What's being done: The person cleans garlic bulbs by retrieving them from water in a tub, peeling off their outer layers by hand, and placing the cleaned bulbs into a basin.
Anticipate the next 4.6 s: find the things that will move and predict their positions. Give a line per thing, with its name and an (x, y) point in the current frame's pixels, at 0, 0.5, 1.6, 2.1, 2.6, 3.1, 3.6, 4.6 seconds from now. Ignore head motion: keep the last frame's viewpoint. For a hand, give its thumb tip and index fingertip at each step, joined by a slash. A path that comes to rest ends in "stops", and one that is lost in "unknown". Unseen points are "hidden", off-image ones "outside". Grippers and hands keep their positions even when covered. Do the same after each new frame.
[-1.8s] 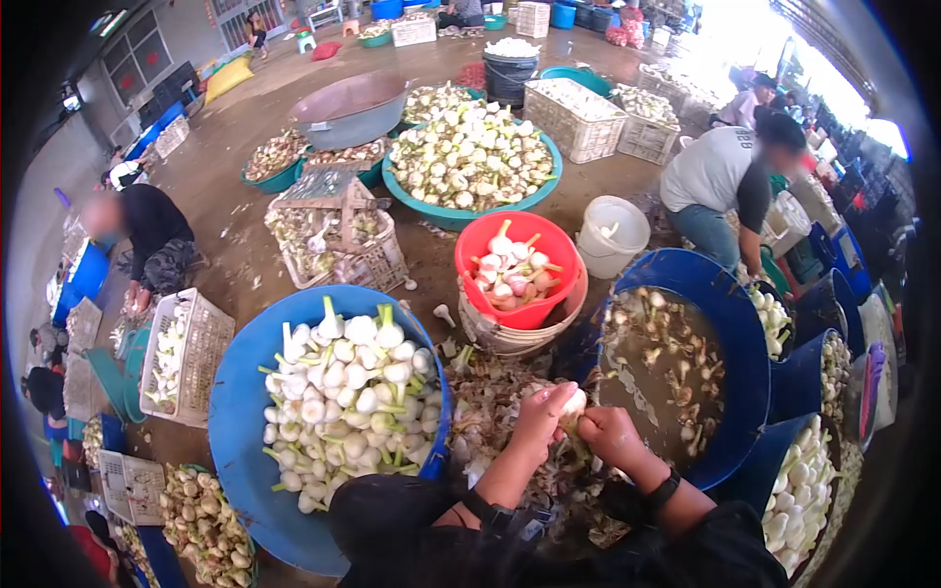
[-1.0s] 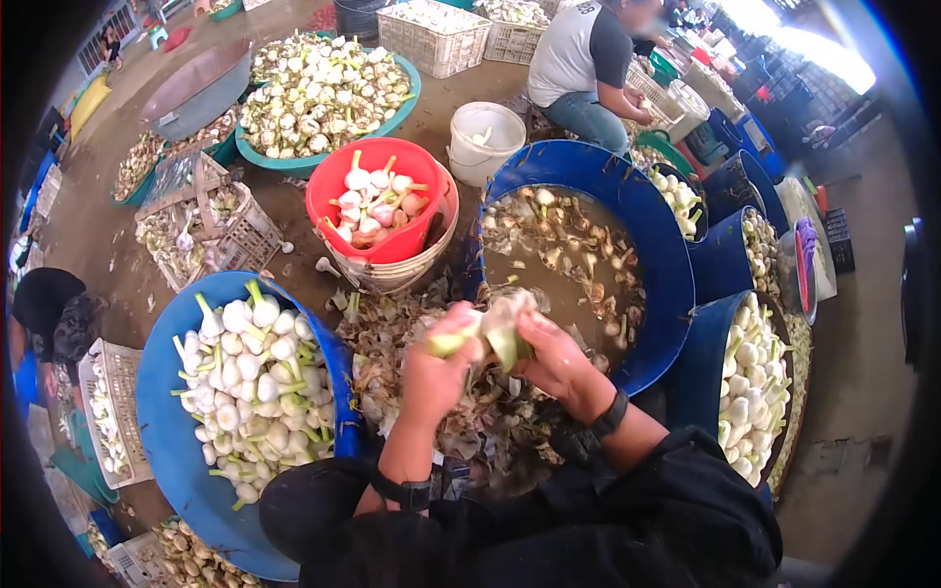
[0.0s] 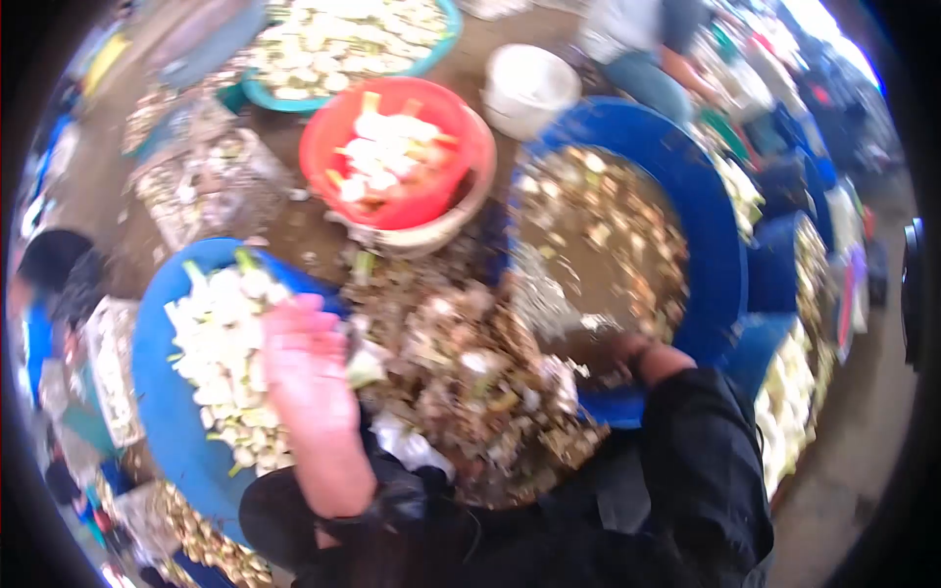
garlic bulb: hidden (546, 312) (497, 359) (470, 361) (394, 343) (271, 366) hidden hidden
left hand: (267, 319)/(290, 299) (517, 334)/(477, 281) (498, 371)/(491, 343) (431, 330)/(445, 323) (366, 324)/(384, 313) (247, 362)/(273, 338) (421, 296)/(426, 296) (487, 361)/(479, 339)
right hand: (613, 357)/(607, 345) (566, 276)/(589, 237) (511, 353)/(509, 349) (571, 407)/(542, 410) (561, 394)/(564, 355) (506, 313)/(516, 312) (580, 289)/(586, 279) (494, 363)/(499, 361)

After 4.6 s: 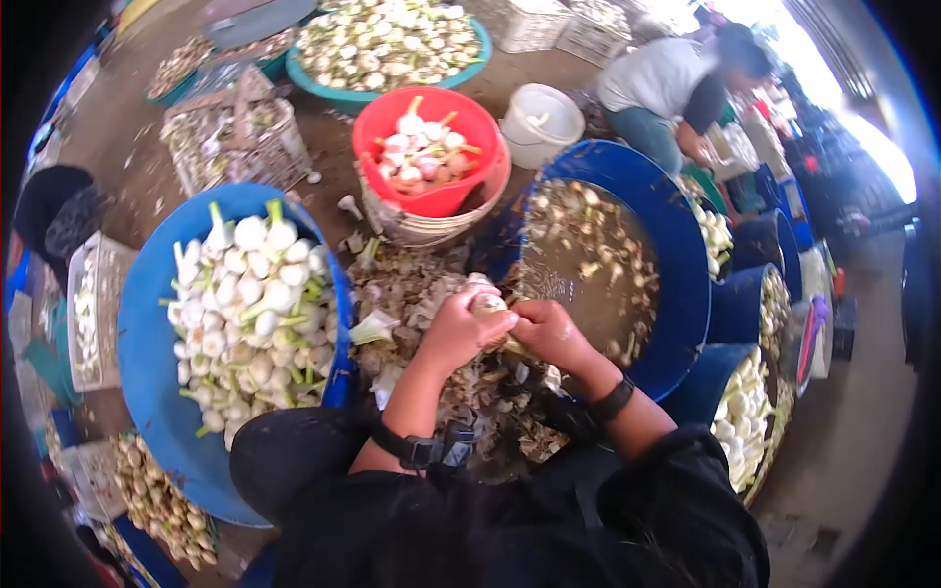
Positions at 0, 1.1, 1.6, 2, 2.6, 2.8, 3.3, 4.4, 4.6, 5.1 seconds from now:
garlic bulb: (490, 310) (516, 311) (478, 272) (485, 299) (481, 294) (476, 290) (463, 285) hidden hidden hidden
left hand: (510, 313)/(501, 300) (523, 329)/(534, 307) (445, 262)/(439, 267) (496, 290)/(480, 288) (441, 257)/(431, 269) (495, 286)/(482, 282) (411, 246)/(426, 268) (496, 294)/(485, 279) (506, 289)/(496, 274) (517, 284)/(512, 283)
right hand: (510, 322)/(511, 323) (541, 281)/(528, 293) (497, 406)/(496, 394) (522, 320)/(517, 293) (502, 332)/(515, 296) (501, 315)/(503, 278) (501, 366)/(499, 339) (552, 319)/(554, 314) (573, 359)/(574, 357) (528, 319)/(521, 291)

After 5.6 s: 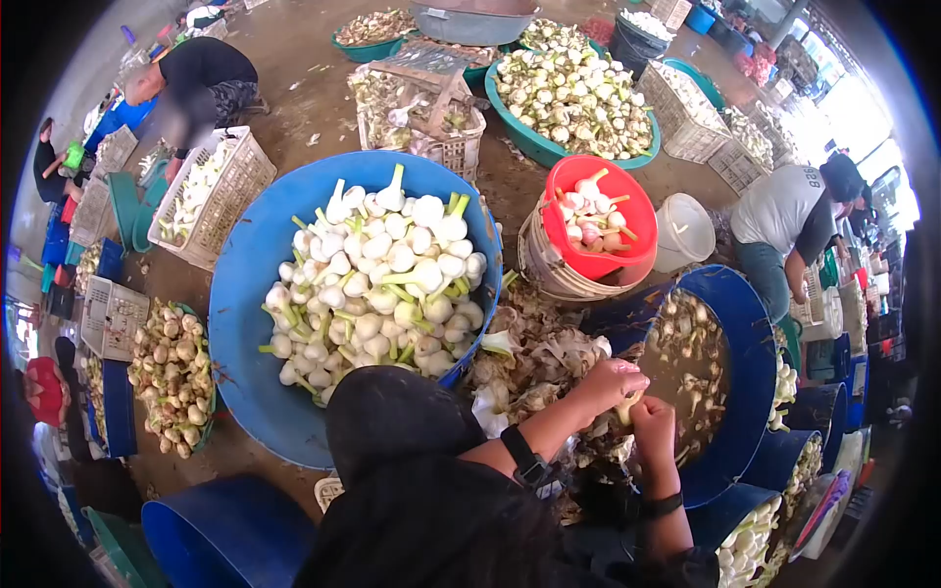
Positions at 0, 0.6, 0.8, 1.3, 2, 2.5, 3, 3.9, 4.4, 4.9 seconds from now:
garlic bulb: (629, 400) (641, 390) (646, 386) (646, 366) (638, 371) (643, 381) (643, 378) (644, 397) (663, 405) (631, 362)
left hand: (645, 376)/(643, 373) (652, 403)/(664, 367) (645, 403)/(658, 355) (644, 370)/(644, 351) (641, 367)/(636, 351) (647, 369)/(642, 352) (651, 372)/(646, 369) (655, 401)/(647, 377) (647, 416)/(671, 402) (623, 346)/(624, 344)
right hand: (636, 398)/(627, 406) (663, 388)/(650, 388) (675, 380)/(661, 379) (623, 445)/(626, 425) (629, 422)/(632, 417) (657, 399)/(659, 396) (648, 401)/(662, 376) (674, 395)/(664, 392) (677, 399)/(664, 395) (684, 420)/(676, 417)

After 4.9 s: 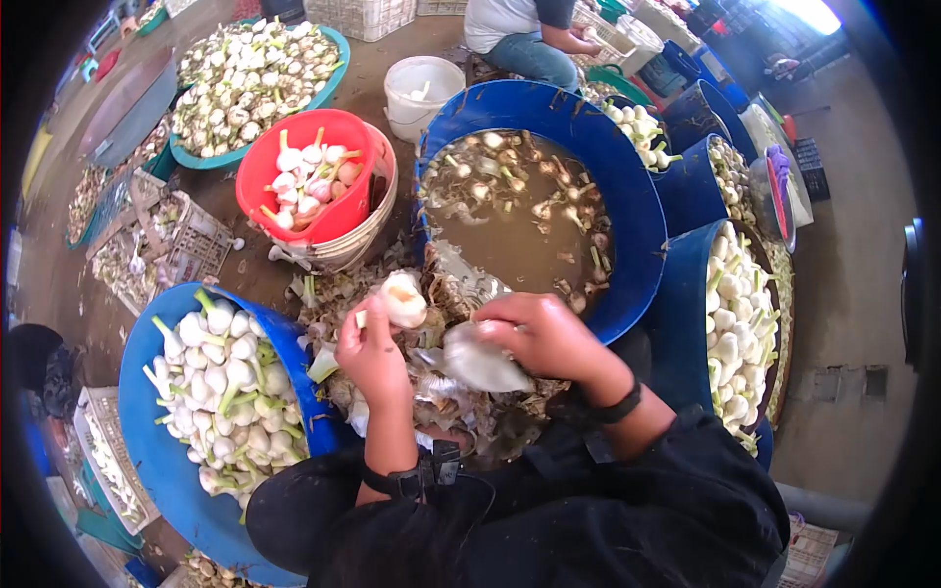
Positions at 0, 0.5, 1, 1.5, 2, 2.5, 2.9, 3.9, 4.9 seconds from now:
garlic bulb: (400, 301) (426, 298) (415, 311) (405, 337) (393, 384) hidden hidden hidden hidden
garlic bulb: hidden hidden hidden hidden hidden hidden (506, 280) (336, 330) (331, 312)
left hand: (374, 300)/(378, 292) (433, 313)/(420, 292) (409, 312)/(396, 308) (357, 318)/(373, 323) (360, 350)/(397, 343) (245, 394)/(231, 384) (414, 270)/(406, 259) (327, 312)/(331, 295) (324, 321)/(314, 320)
right hand: (494, 316)/(489, 315) (464, 305)/(471, 301) (451, 323)/(466, 324) (491, 359)/(501, 359) (482, 354)/(485, 353) (559, 279)/(561, 272) (496, 254)/(495, 238) (348, 324)/(355, 322) (360, 317)/(367, 306)

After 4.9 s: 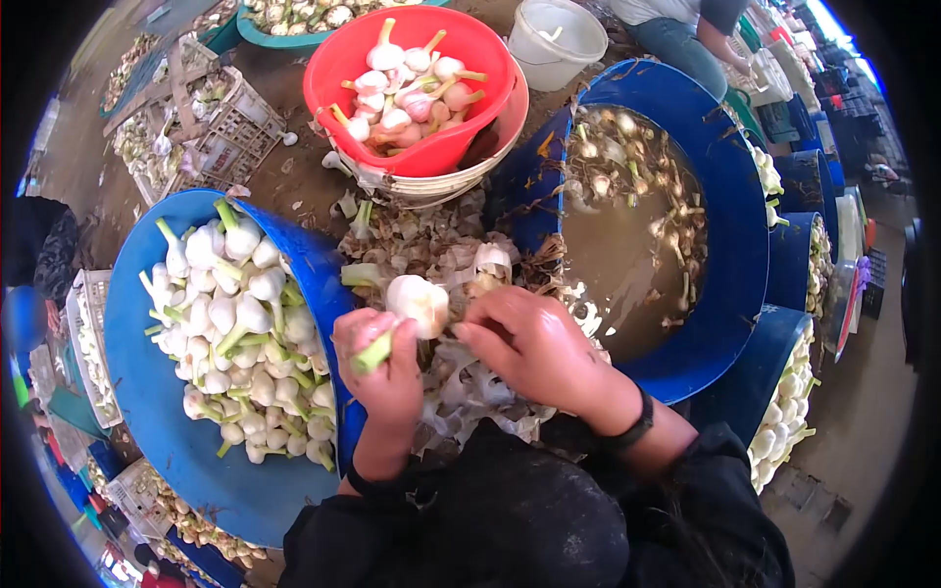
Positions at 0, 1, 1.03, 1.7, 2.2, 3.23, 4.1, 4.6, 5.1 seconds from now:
garlic bulb: (416, 307) (354, 344) (319, 350) hidden hidden hidden hidden hidden hidden
garlic bulb: hidden hidden hidden (596, 209) (481, 307) (473, 319) (406, 317) (393, 293) hidden
left hand: (401, 316)/(387, 313) (312, 333)/(336, 312) (285, 345)/(310, 323) (455, 245)/(458, 237) (494, 294)/(486, 281) (447, 344)/(473, 309) (362, 277)/(378, 284) (383, 273)/(395, 282) (446, 285)/(426, 297)
right hand: (466, 337)/(476, 319) (484, 375)/(484, 368) (495, 354)/(497, 351) (599, 222)/(604, 234) (512, 339)/(520, 332) (482, 298)/(471, 304) (473, 355)/(444, 328) (498, 385)/(471, 370) (601, 163)/(595, 147)

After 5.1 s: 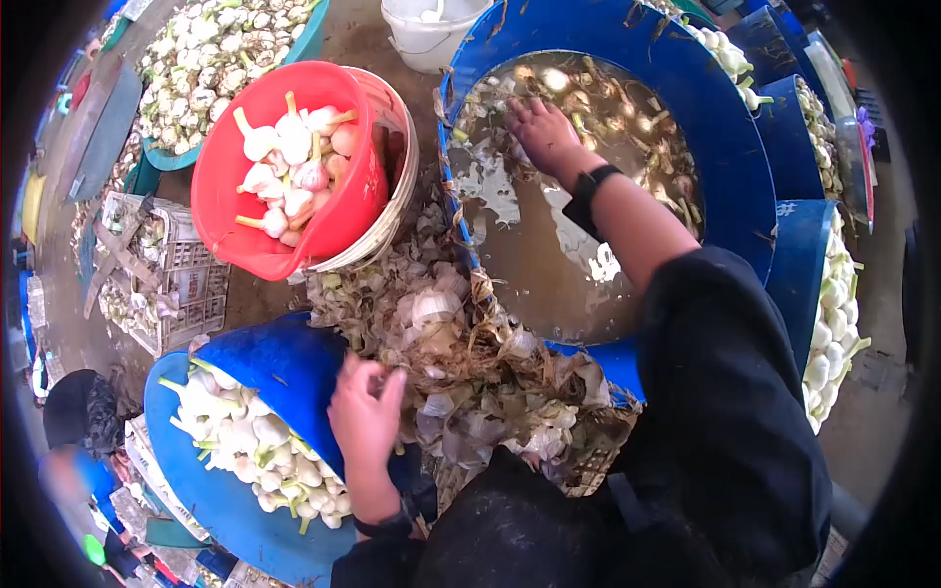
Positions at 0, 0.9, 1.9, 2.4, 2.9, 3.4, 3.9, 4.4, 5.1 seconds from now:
garlic bulb: hidden (407, 382) (352, 378) hidden hidden hidden hidden hidden hidden
garlic bulb: hidden hidden hidden hidden (500, 294) (435, 365) (427, 343) (375, 333) (260, 238)
left hand: (389, 363)/(378, 379) (400, 365)/(422, 348) (316, 371)/(346, 354) (302, 351)/(327, 350) (473, 309)/(475, 279) (418, 357)/(448, 330) (426, 377)/(423, 345) (336, 343)/(373, 324) (213, 319)/(273, 265)
right hand: (527, 132)/(513, 117) (436, 386)/(449, 386) (562, 358)/(535, 362) (591, 157)/(581, 141) (535, 299)/(525, 301) (462, 362)/(467, 373) (440, 323)/(430, 337) (612, 340)/(581, 331) (505, 202)/(509, 178)

